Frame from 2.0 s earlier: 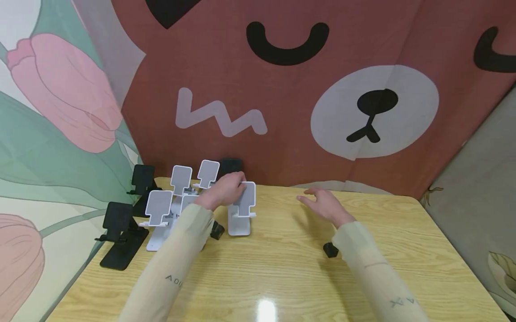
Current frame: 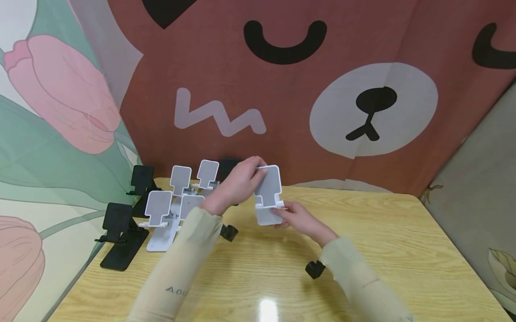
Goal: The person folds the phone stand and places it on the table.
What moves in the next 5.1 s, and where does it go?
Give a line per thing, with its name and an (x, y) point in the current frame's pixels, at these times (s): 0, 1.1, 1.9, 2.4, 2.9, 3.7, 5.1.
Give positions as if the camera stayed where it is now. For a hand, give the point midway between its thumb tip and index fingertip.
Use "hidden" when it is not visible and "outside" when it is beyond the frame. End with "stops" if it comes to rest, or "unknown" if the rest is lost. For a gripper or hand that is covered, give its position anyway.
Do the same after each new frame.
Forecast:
left hand: (269, 171) (276, 173) (277, 171) (274, 171) (271, 171) (261, 160) (266, 178)
right hand: (274, 210) (273, 204) (274, 204) (272, 207) (269, 209) (274, 203) (282, 197)

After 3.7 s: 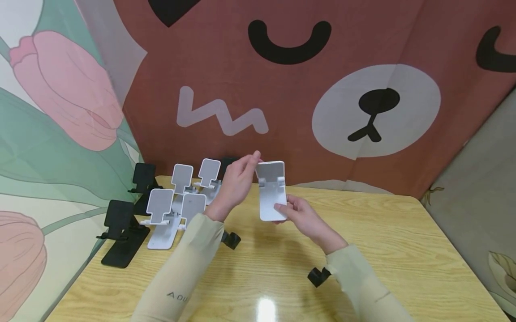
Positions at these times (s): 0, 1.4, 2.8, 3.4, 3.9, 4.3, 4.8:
left hand: (263, 160) (268, 177) (275, 188) (277, 191) (277, 194) (276, 198) (276, 201)
right hand: (276, 203) (284, 196) (296, 184) (290, 189) stops

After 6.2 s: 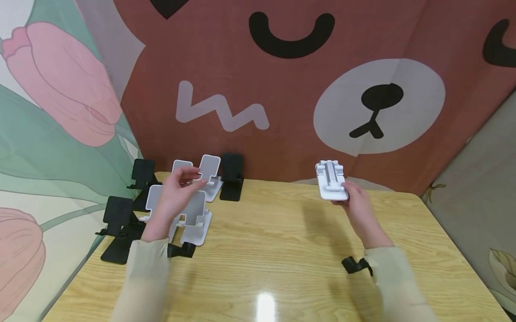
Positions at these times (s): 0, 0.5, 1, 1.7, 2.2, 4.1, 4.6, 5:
white folding phone stand: (331, 181) (356, 179) (378, 186) (397, 197) (387, 210) hidden (392, 218) (392, 218)
white folding phone stand: (195, 217) (195, 217) (195, 216) (200, 214) (201, 212) (204, 203) (211, 197) (219, 198)
left hand: (204, 175) (193, 186) (192, 196) (198, 203) (201, 199) (200, 192) (206, 187) (215, 186)
right hand: (344, 182) (372, 180) (393, 189) (410, 202) (404, 214) unknown

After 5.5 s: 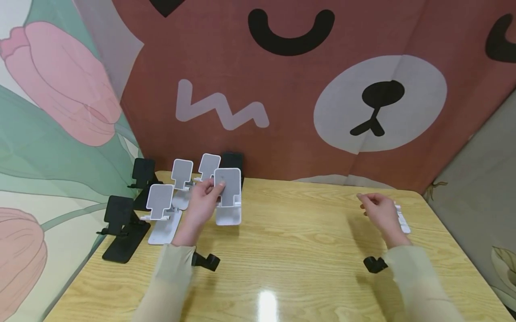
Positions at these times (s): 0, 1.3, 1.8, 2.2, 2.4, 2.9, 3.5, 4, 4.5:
white folding phone stand: (228, 197) (257, 195) (265, 197) (269, 198) (270, 198) (272, 199) (271, 198) (270, 199) (268, 206)
left hand: (225, 184) (255, 183) (263, 183) (267, 184) (268, 185) (271, 187) (273, 186) (272, 187) (268, 188)
right hand: (362, 195) (304, 204) (284, 215) (275, 217) (273, 217) (274, 218) (274, 219) (273, 222) (270, 226)

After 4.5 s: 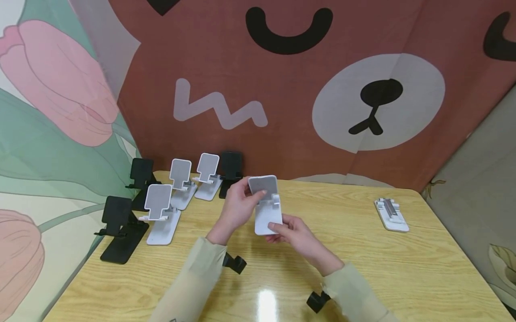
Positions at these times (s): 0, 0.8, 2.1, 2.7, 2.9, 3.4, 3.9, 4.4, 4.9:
white folding phone stand: (267, 206) (268, 207) (278, 198) (279, 198) (280, 198) (280, 199) (283, 199) stops
left hand: (267, 187) (271, 183) (270, 192) (273, 197) (274, 198) (274, 199) (278, 205) (279, 214) (279, 214)
right hand: (269, 225) (269, 225) (277, 208) (280, 205) (285, 201) (291, 196) (292, 200) (291, 205) (293, 206)

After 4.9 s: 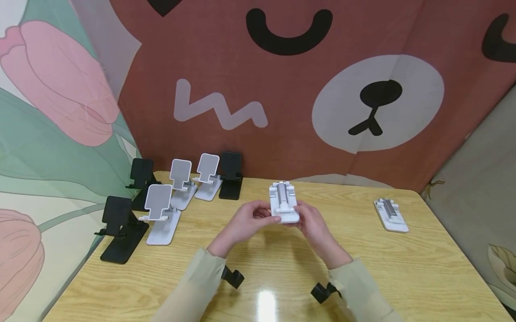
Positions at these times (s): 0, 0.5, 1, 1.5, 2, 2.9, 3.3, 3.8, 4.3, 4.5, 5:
white folding phone stand: (284, 202) (288, 202) (298, 200) (311, 196) (321, 195) (352, 198) (359, 203) (363, 210) (362, 212) stops
white folding phone stand: (161, 214) (161, 214) (161, 214) (161, 214) (161, 214) (164, 214) (168, 214) (173, 213) stops
left hand: (279, 214) (267, 205) (245, 194) (202, 181) (172, 181) (153, 193) (162, 194) (169, 194) (170, 194) (170, 195) (173, 192)
right hand: (292, 206) (299, 205) (307, 202) (323, 199) (333, 198) (364, 202) (371, 208) (375, 214) (379, 215) (377, 219) (381, 217)

